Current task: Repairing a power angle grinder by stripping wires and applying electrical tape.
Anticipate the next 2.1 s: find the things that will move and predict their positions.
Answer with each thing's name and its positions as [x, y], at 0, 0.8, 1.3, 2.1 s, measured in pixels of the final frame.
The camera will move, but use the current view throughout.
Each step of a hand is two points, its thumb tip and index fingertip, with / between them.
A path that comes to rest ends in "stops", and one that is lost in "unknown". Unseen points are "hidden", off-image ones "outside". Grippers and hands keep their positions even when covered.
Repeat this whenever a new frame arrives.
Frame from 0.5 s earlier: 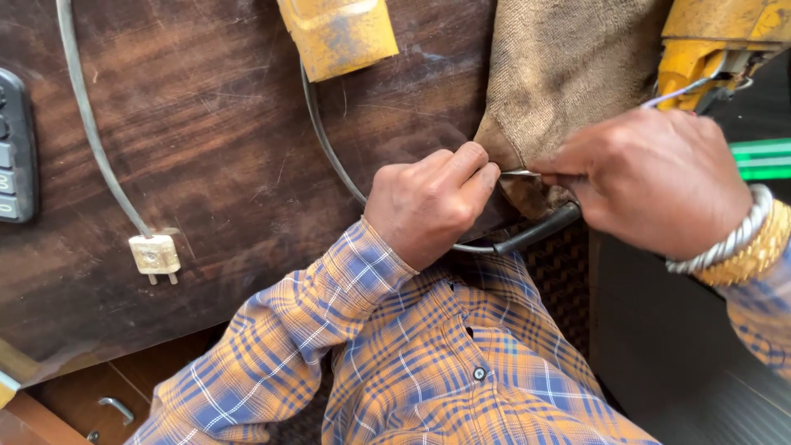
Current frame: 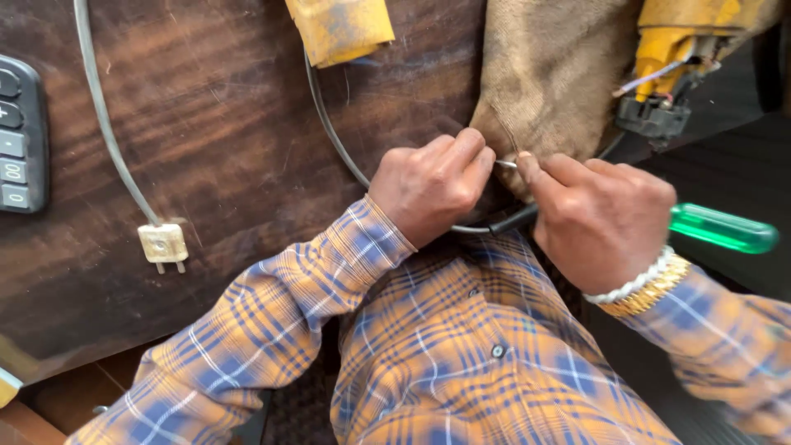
green-handled screwdriver: [643, 206] [617, 194] [608, 190] [709, 269]
small metal part: hidden [492, 163] [488, 168] [561, 245]
left hand: [475, 166]/[472, 165] [488, 168]/[485, 162] [480, 168]/[479, 165] [536, 251]/[541, 222]
right hand: [543, 178]/[521, 162] [548, 179]/[534, 158] [536, 183]/[531, 164] [582, 260]/[579, 235]

